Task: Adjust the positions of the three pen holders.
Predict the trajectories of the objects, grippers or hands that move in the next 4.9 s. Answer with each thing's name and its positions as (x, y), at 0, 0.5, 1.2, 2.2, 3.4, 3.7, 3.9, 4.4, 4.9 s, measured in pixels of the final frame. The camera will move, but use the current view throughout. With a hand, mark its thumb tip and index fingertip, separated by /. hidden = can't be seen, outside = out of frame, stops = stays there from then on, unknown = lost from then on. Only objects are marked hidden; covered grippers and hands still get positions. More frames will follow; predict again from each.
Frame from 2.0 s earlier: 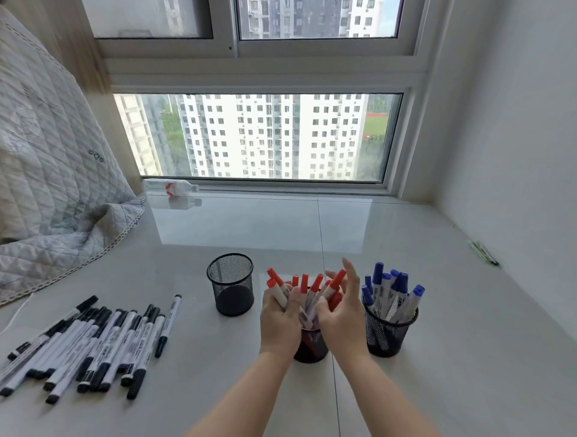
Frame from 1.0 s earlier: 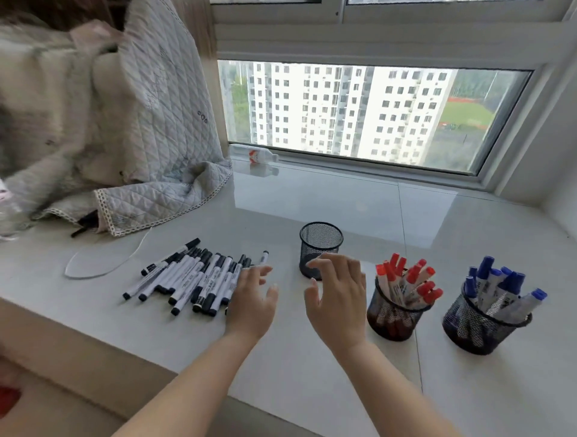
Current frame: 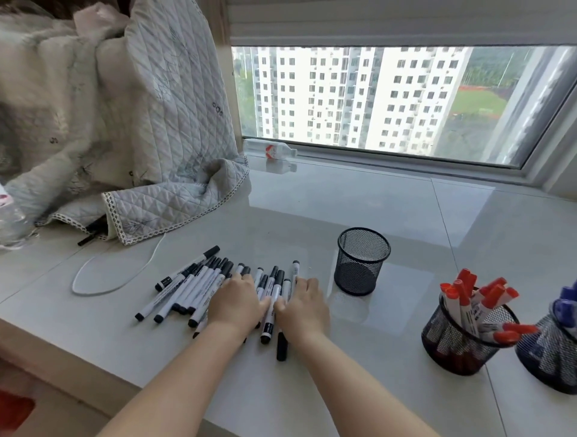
bunch of black-capped markers: (256, 293) (263, 289) (277, 254) (338, 214) (349, 300) stops
bunch of black-capped markers: (290, 297) (307, 287) (407, 211) (390, 267) (389, 294) (379, 298) stops
bunch of black-capped markers: (207, 290) (207, 290) (207, 290) (207, 290) (207, 290) (207, 290) (207, 290) (215, 287) (226, 283)
bunch of black-capped markers: hidden (231, 303) (231, 303) (231, 303) (231, 303) (231, 303) (231, 303) (232, 296) (247, 299)
left hand: (269, 291)/(246, 278) (261, 298)/(252, 294) (296, 247)/(286, 263) (360, 207)/(350, 224) (343, 273)/(329, 257) (247, 294)/(250, 284) (203, 296)/(201, 291) (221, 283)/(206, 274) (227, 286)/(210, 279)
right hand: (282, 294)/(296, 279) (310, 304)/(316, 293) (380, 205)/(370, 233) (374, 263)/(379, 285) (380, 272)/(393, 263) (291, 302)/(284, 299) (270, 302)/(281, 284) (233, 280)/(263, 269) (241, 289)/(258, 272)

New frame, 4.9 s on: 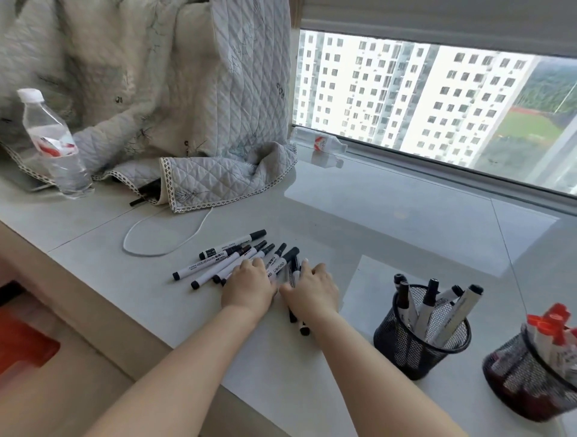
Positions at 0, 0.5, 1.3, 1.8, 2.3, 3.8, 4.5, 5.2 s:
bunch of black-capped markers: (270, 268) (279, 291) (363, 279) (398, 253) (399, 260) (422, 311) (417, 309) (417, 309)
bunch of black-capped markers: (298, 290) (318, 302) (574, 283) (502, 282) (481, 289) (471, 322) (453, 328) (453, 328)
left hand: (272, 272)/(255, 262) (275, 306)/(263, 306) (379, 271)/(370, 297) (412, 237)/(412, 273) (416, 256)/(414, 273) (431, 295)/(428, 260) (396, 312)/(392, 268) (209, 248)/(199, 231)
right hand: (287, 278)/(304, 264) (325, 315)/(326, 310) (490, 255)/(502, 272) (451, 264)/(452, 266) (428, 283)/(438, 288) (452, 304)/(458, 276) (454, 296)/(450, 273) (265, 282)/(262, 270)

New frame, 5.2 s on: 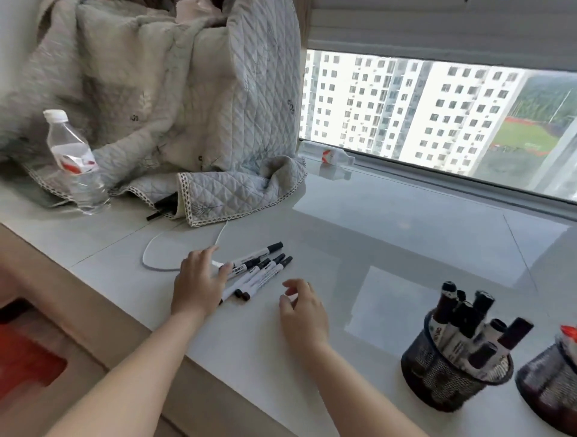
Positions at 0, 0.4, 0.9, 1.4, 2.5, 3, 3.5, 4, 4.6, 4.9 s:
bunch of black-capped markers: (245, 265) (244, 264) (241, 268) (261, 323) (417, 252) (430, 264) (433, 284) (416, 302) (417, 316) (429, 315)
bunch of black-capped markers: (266, 278) (265, 278) (282, 299) (337, 363) outside outside outside (523, 311) (510, 325) (511, 324)
left hand: (228, 262)/(217, 245) (249, 270)/(241, 241) (240, 272)/(228, 265) (254, 326)/(239, 328) (423, 259)/(427, 265) (444, 260)/(457, 292) (457, 284)/(465, 294) (443, 298)/(439, 297) (444, 312)/(439, 310) (454, 306)/(439, 306)
right hand: (285, 296)/(282, 283) (264, 258)/(287, 258) (278, 286)/(296, 282) (347, 369)/(346, 365) outside/(552, 255) outside/(559, 251) (560, 256)/(551, 277) (496, 282)/(491, 295) (504, 284)/(482, 278) (496, 287)/(481, 280)

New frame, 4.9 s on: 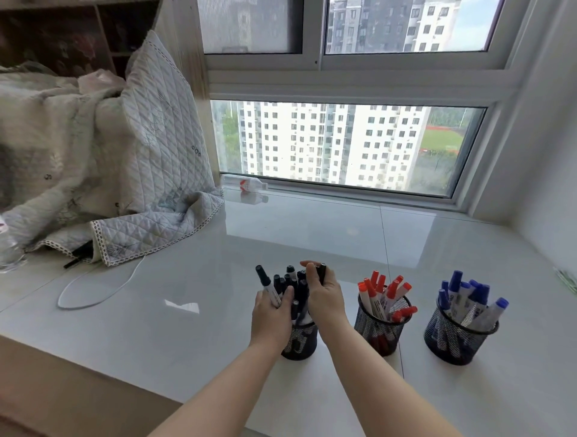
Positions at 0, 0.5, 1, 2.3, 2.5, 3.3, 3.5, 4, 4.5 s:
bunch of black-capped markers: (276, 294) (282, 292) (286, 303) (303, 312) hidden hidden hidden hidden hidden
bunch of black-capped markers: (315, 287) (314, 292) (310, 302) (328, 313) hidden hidden hidden hidden hidden
white marker with black cap: hidden hidden hidden (310, 334) (313, 331) (229, 265) (224, 269) (245, 281) (252, 291)
white marker with black cap: hidden hidden hidden (333, 317) (332, 319) (319, 304) (319, 305) (335, 257) (358, 245)
left hand: (290, 284)/(287, 286) (282, 269)/(285, 270) (289, 297)/(297, 292) (326, 335)/(317, 314) (328, 330)/(318, 316) (198, 278)/(204, 283) (219, 284)/(221, 284) (261, 290)/(264, 296) (268, 297)/(269, 306)
right hand: (306, 264)/(299, 262) (320, 268)/(307, 264) (313, 285)/(304, 281) (344, 313)/(333, 309) (336, 305)/(324, 301) (317, 281)/(302, 279) (321, 286)/(304, 285) (348, 229)/(354, 232) (356, 259)/(348, 254)

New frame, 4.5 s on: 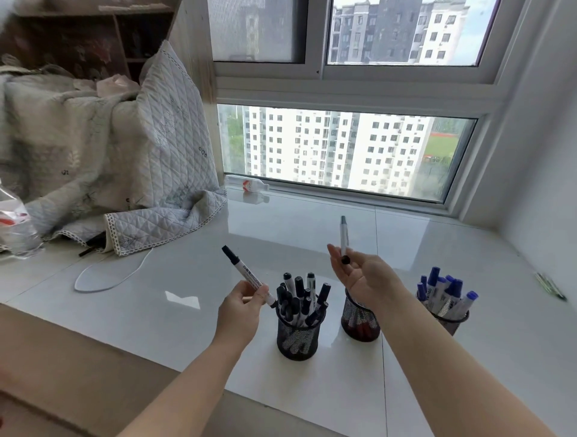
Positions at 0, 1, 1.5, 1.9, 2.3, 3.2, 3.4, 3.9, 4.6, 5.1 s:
white marker with black cap: (250, 277) (267, 291) (279, 299) (279, 302) (286, 312) (285, 315) hidden hidden hidden hidden
white marker with black cap: (344, 240) (333, 279) (334, 280) (330, 284) (327, 293) (321, 299) stops
white marker with black cap: hidden hidden hidden hidden hidden (296, 285) (295, 286) (305, 289) (266, 229) (243, 235)
white marker with black cap: hidden hidden hidden hidden (313, 289) (313, 289) (311, 289) (319, 294) (348, 230) (369, 241)
left hand: (264, 283)/(265, 291) (279, 297)/(275, 302) (279, 290)/(273, 295) (278, 293)/(276, 276) (281, 299)/(285, 295) (287, 266)/(287, 261) (303, 273)/(297, 271) (312, 276)/(309, 272) (241, 236)/(247, 239) (266, 253)/(271, 251)
right hand: (342, 251)/(336, 247) (320, 285)/(320, 286) (329, 278)/(335, 269) (328, 276)/(338, 247) (326, 277)/(329, 256) (320, 263)/(313, 263) (310, 271)/(305, 263) (314, 279)/(318, 278) (378, 236)/(373, 238) (336, 257)/(339, 251)

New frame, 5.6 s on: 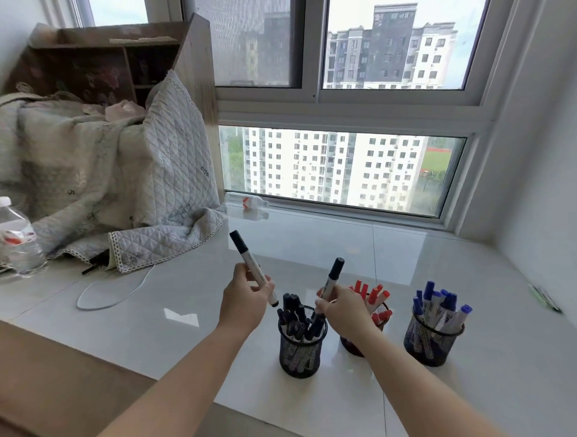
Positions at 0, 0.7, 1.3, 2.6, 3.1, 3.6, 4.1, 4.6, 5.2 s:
black mesh pen holder for black markers: (301, 350) (301, 350) (301, 350) (301, 350) (301, 350) (298, 356) (300, 352) (292, 336) (276, 316)
white marker with black cap: (253, 268) (251, 285) (254, 286) (271, 304) (280, 329) (280, 328) (279, 327) (273, 317) (256, 297)
white marker with black cap: (327, 288) (317, 303) (317, 315) (320, 321) hidden hidden hidden hidden hidden
left hand: (271, 278)/(262, 273) (258, 283)/(254, 282) (254, 276)/(257, 280) (272, 290)/(255, 263) (279, 317)/(283, 307) (288, 327)/(281, 296) (313, 359)/(289, 319) (308, 341)/(279, 320) (290, 317)/(263, 301)
right hand: (317, 297)/(317, 295) (315, 288)/(314, 266) (318, 300)/(311, 298) (301, 355)/(322, 323) (290, 355)/(308, 323) (292, 354)/(309, 328) (335, 352)/(335, 339) (344, 332)/(377, 321) (342, 335)/(369, 323)

